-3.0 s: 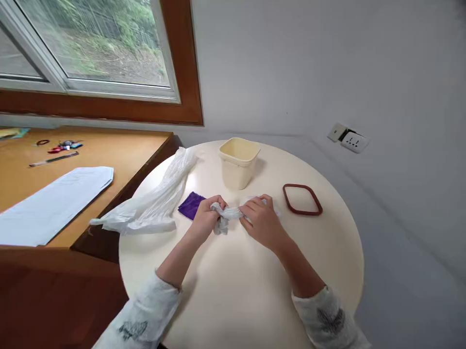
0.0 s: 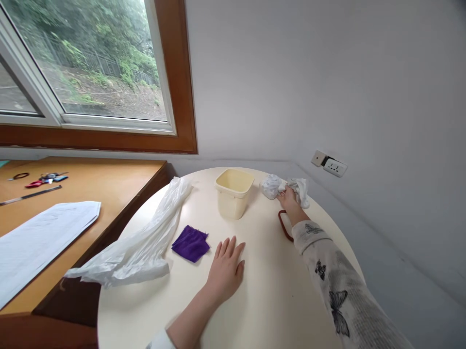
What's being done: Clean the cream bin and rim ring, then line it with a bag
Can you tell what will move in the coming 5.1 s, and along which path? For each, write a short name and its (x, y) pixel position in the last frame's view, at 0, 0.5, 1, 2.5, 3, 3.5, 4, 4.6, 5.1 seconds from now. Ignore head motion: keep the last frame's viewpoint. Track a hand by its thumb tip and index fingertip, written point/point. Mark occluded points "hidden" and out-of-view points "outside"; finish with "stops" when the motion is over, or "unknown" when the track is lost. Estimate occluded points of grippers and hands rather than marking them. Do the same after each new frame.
purple cloth: (191, 243) (191, 243) (191, 243) (223, 260) (232, 252) (228, 256) (226, 252) stops
left hand: (240, 262)/(244, 245) (240, 261)/(243, 248) (240, 262)/(243, 249) (219, 247)/(224, 238) (227, 252)/(228, 241) (223, 266)/(230, 265) (223, 250)/(217, 252) (217, 249)/(219, 238) (213, 243)/(215, 244)
right hand: (285, 181)/(283, 181) (290, 183)/(288, 183) (289, 192)/(286, 192) (229, 269)/(234, 267) (245, 255)/(248, 255) (243, 264)/(247, 259) (236, 246)/(235, 241) (235, 245)/(233, 235) (227, 258)/(225, 254)

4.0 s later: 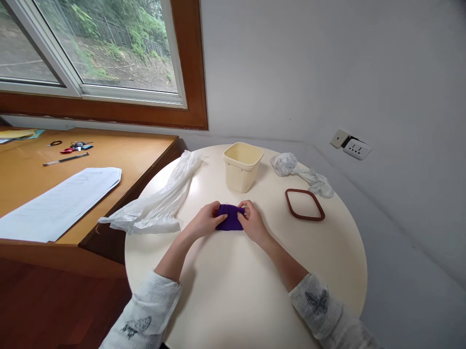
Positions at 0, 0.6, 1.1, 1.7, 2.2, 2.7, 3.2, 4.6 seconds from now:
purple cloth: (230, 217) (230, 217) (228, 216) (260, 200) (247, 141) (225, 178) (225, 178) (226, 205)
cream plastic bin: (242, 167) (242, 167) (242, 167) (242, 167) (242, 167) (236, 175) (241, 202) (242, 209)
left hand: (228, 214)/(222, 217) (222, 214)/(224, 206) (219, 208)/(221, 210) (216, 201)/(220, 209) (215, 201)/(219, 209) (222, 203)/(213, 189) (239, 229)/(215, 185) (242, 237)/(222, 185)
right hand: (240, 213)/(239, 209) (239, 213)/(238, 204) (231, 223)/(229, 219) (267, 194)/(261, 195) (250, 146)/(251, 144) (244, 188)/(243, 192) (262, 226)/(252, 234) (231, 223)/(237, 226)

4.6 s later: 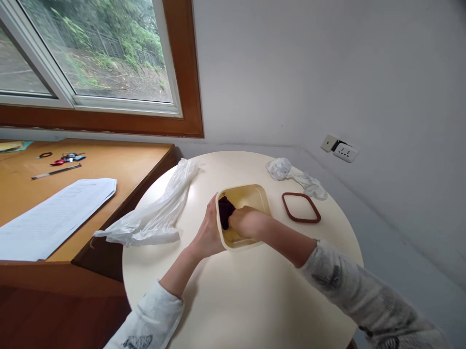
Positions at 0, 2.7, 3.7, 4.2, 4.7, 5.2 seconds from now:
purple cloth: (226, 211) hidden (235, 236) (231, 208) (230, 224) (229, 207)
cream plastic bin: (242, 215) (250, 222) (250, 218) (248, 217) (243, 210) (246, 214)
left hand: (244, 243)/(222, 192) (248, 241)/(232, 203) (248, 238)/(227, 201) (249, 237)/(228, 199) (243, 232)/(219, 195) (248, 234)/(227, 197)

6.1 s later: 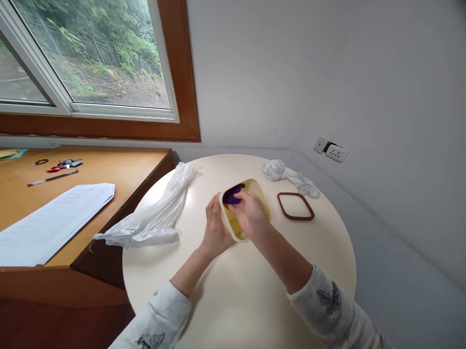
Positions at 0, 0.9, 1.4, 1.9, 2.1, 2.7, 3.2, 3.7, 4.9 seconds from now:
purple cloth: (233, 195) (231, 220) (230, 215) (230, 210) (236, 224) (243, 223) (248, 222) (238, 228) (222, 180)
cream plastic bin: (242, 209) (243, 212) (247, 208) (242, 206) (241, 207) (246, 214) (248, 216) (241, 209) (233, 204)
left hand: (247, 231)/(222, 196) (244, 235)/(223, 193) (232, 220)/(230, 197) (237, 229)/(222, 192) (234, 227)/(222, 191) (234, 228)/(230, 198) (236, 227)/(231, 198) (236, 225)/(223, 193) (236, 229)/(219, 193)
right hand: (235, 196)/(238, 195) (240, 232)/(239, 231) unknown

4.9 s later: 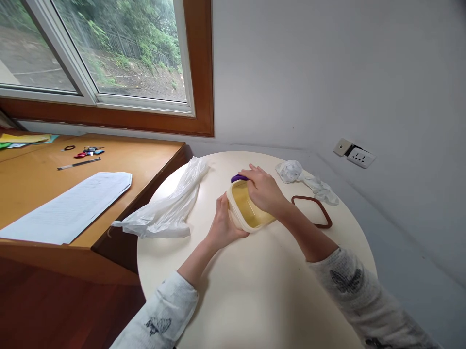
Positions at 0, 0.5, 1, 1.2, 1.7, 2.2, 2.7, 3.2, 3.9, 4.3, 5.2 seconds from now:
purple cloth: (239, 178) (223, 199) (244, 221) (267, 213) (282, 200) (237, 179) (260, 182) (276, 211) (272, 224) (268, 221) (301, 206)
cream plastic bin: (248, 205) (251, 199) (248, 200) (246, 201) (248, 203) (249, 203) (250, 203) (249, 203) (246, 195) (245, 195) (249, 197)
right hand: (252, 180)/(237, 175) (234, 213)/(216, 209) (264, 229)/(245, 227) (283, 219)/(266, 216) (297, 195)/(283, 192) (251, 170)/(234, 171) (275, 179)/(256, 179) (294, 214)/(277, 216) (273, 214)/(272, 218) (273, 213)/(273, 217) (305, 204)/(307, 209)

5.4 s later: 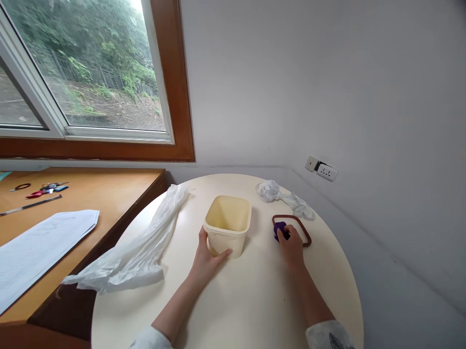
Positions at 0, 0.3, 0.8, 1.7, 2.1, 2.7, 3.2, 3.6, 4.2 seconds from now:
purple cloth: (280, 231) (273, 232) (282, 230) (249, 275) (272, 232) (236, 251) (253, 246) (249, 249) (247, 254)
cream plastic bin: (227, 225) (234, 218) (237, 209) stops
brown rim ring: (292, 230) (291, 232) (289, 228) (251, 253) (253, 268) (245, 282) (240, 265) (243, 276) (228, 256)
left hand: (229, 248)/(214, 226) (232, 240)/(214, 220) (227, 233)/(222, 227) (238, 247)/(236, 256) (234, 242)/(238, 254) (234, 239)/(231, 259) (227, 235)/(220, 255) (233, 245)/(228, 259) (215, 235)/(214, 247)
right hand: (279, 230)/(282, 234) (276, 239)/(277, 238) (279, 235)/(283, 238) (253, 271)/(258, 275) (270, 233)/(272, 239) (242, 247)/(233, 241) (256, 243)/(249, 238) (254, 245)/(244, 239) (250, 248)/(243, 246)

